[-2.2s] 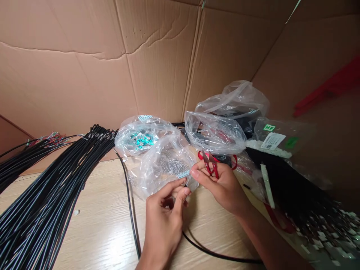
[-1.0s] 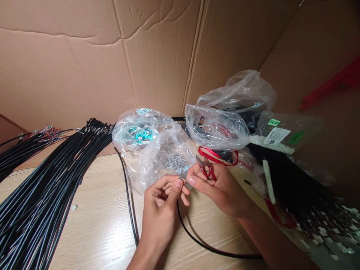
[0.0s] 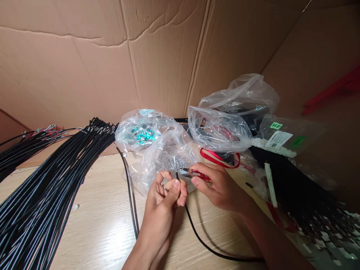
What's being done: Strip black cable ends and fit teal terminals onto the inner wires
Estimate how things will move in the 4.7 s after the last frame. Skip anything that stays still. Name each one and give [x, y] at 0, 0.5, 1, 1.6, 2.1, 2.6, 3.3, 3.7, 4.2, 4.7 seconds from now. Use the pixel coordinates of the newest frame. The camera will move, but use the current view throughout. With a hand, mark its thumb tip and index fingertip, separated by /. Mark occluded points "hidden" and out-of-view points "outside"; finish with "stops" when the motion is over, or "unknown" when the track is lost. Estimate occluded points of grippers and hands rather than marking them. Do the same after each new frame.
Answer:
black cable: [202, 243] [204, 249] [204, 250] [203, 250] [201, 248] [213, 248] [218, 245] [217, 244] [220, 247] [222, 256]
red-handled snips: [197, 175] [196, 178] [196, 178] [196, 177] [201, 161] [217, 165] [219, 169] [221, 168] [222, 167] [225, 170]
left hand: [183, 178]/[174, 181] [189, 184]/[176, 186] [191, 187]/[178, 187] [190, 186]/[178, 185] [186, 178]/[185, 181] [196, 184]/[193, 192] [190, 191]/[193, 195] [189, 193]/[195, 195] [194, 194]/[198, 186] [195, 194]/[197, 191]
right hand: [193, 178]/[192, 181] [191, 181]/[192, 185] [191, 181]/[196, 188] [191, 180]/[198, 189] [200, 162]/[194, 170] [196, 171]/[196, 176] [197, 174]/[195, 178] [197, 175]/[194, 179] [197, 174]/[196, 180] [197, 178]/[199, 182]

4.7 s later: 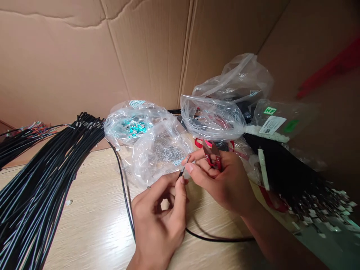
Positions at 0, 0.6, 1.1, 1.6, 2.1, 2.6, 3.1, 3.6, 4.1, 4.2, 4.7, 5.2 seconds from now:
black cable: [208, 239] [150, 227] [153, 194] [187, 229] [187, 239] [173, 199] [169, 209] outside outside outside outside outside
red-handled snips: [213, 157] [200, 165] [209, 175] [243, 210] [250, 220] [231, 206] [216, 184] [197, 192] [202, 204] [198, 206] [198, 187] [164, 210]
left hand: [183, 182]/[186, 180] [138, 206]/[123, 195] [150, 205]/[156, 191] [179, 233]/[185, 222] [185, 241]/[194, 228] [176, 209]/[186, 213] [172, 211]/[172, 247] [161, 223]/[161, 248] [177, 207]/[187, 205] [177, 206]/[186, 205] [171, 198]/[184, 197] [166, 201]/[169, 213]
right hand: [185, 166]/[187, 171] [150, 169]/[149, 190] [160, 175]/[164, 182] [188, 252]/[184, 229] [185, 256]/[194, 243] [181, 195]/[185, 216] [170, 202]/[187, 209] [161, 205]/[188, 222] [174, 202]/[183, 223] [175, 201]/[182, 226] [164, 188]/[170, 197] [159, 198]/[147, 198]

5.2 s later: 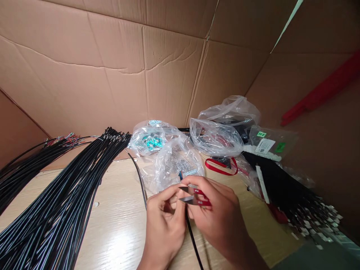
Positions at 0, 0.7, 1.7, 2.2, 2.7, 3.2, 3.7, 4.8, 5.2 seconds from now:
black cable: [192, 238] [180, 260] [177, 258] [181, 243] [190, 242] [198, 244] [201, 242] [217, 225] [220, 234]
red-handled snips: [196, 197] [209, 174] [213, 189] [216, 191] [218, 189] [221, 196] [213, 189] [219, 173] [219, 191]
teal foil scrap: hidden hidden hidden hidden hidden hidden hidden [190, 187] [195, 193]
left hand: [195, 193]/[196, 203] [201, 215]/[197, 241] [193, 187]/[190, 183] [188, 186]/[186, 194] [195, 192]/[191, 193] [193, 197]/[199, 206] [188, 180]/[186, 190] [183, 178]/[182, 186] [185, 178]/[189, 184]
right hand: [190, 190]/[184, 188] [201, 206]/[196, 199] [192, 184]/[194, 195] [188, 189]/[191, 201] [192, 186]/[192, 192] [198, 190]/[196, 199] [188, 185]/[190, 198] [209, 177]/[201, 186] [215, 196]/[207, 189]

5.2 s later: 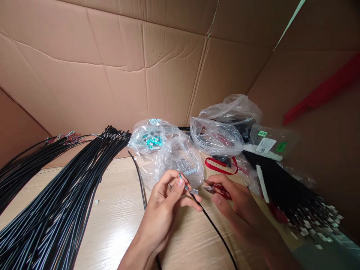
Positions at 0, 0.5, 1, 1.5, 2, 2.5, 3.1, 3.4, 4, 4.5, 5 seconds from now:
black cable: [218, 232] [220, 223] [202, 217] [197, 216] [195, 219] [190, 224] [173, 228] [164, 227] [160, 229] [156, 225] [152, 220]
red-handled snips: [218, 190] [221, 182] [201, 172] [200, 173] [200, 172] [195, 173] [185, 171] [181, 166] [173, 192] [164, 144] [154, 141]
teal foil scrap: [193, 192] [193, 181] [186, 176] [180, 171] [184, 176] [190, 180] [182, 178] [154, 189] [147, 197] hidden hidden
left hand: [184, 177]/[188, 183] [198, 184]/[198, 186] [185, 173]/[188, 182] [190, 175]/[193, 188] [191, 180]/[198, 186] [193, 182]/[198, 191] [181, 183]/[187, 187] [172, 175]/[176, 190] [131, 171]/[152, 168] [146, 172]/[152, 171] [144, 172]/[146, 178]
right hand: [214, 195]/[206, 188] [214, 184]/[208, 180] [201, 176]/[197, 169] [198, 177]/[194, 171] [197, 176]/[195, 170] [194, 176]/[190, 170] [185, 175]/[186, 176] [175, 168]/[176, 169] [158, 199]/[154, 186] [150, 147]/[156, 155] [144, 143]/[156, 152]

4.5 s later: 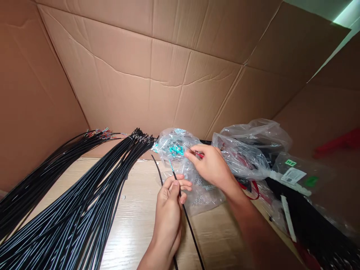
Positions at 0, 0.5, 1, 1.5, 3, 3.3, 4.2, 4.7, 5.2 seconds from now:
black cable: [191, 231] [189, 225] [201, 238] [202, 240] [199, 237] [204, 243] [205, 249] [205, 249] [204, 243]
red-handled snips: [199, 154] [187, 150] [220, 184] [213, 185] [214, 182] [220, 188] [220, 193] [221, 192] [229, 179]
left hand: [183, 177]/[184, 177] [182, 177]/[180, 183] [197, 186]/[198, 190] [203, 190]/[210, 206] [206, 192]/[207, 199] [213, 193]/[210, 201] [214, 195]/[208, 204] [216, 194]/[210, 203] [213, 192]/[215, 201]
right hand: [185, 155]/[188, 163] [178, 150]/[187, 160] [214, 187]/[209, 186] [206, 190]/[203, 179] [214, 185]/[207, 183] [214, 188]/[210, 193] [213, 193]/[218, 202] [213, 191]/[223, 205] [227, 181]/[218, 187]

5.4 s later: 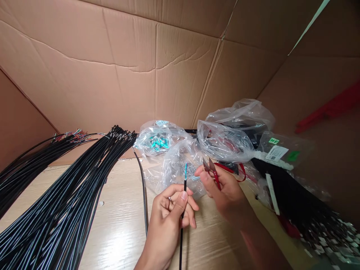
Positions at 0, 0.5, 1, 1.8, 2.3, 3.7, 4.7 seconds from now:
black cable: [181, 244] [189, 190] [181, 186] [141, 158] [146, 153] [163, 146] [174, 152]
red-handled snips: [213, 172] [218, 172] [215, 168] [202, 148] [196, 145] [204, 135] [236, 134]
left hand: [191, 191]/[195, 196] [193, 195]/[194, 200] [190, 187]/[194, 200] [152, 158]/[139, 137] [154, 159]/[158, 143] [165, 155]/[166, 145] [173, 167]/[187, 144]
right hand: [201, 173]/[196, 178] [198, 172]/[197, 179] [191, 169]/[191, 179] [166, 144]/[168, 160] [167, 145]/[166, 155] [174, 137]/[169, 141] [196, 135]/[191, 141]

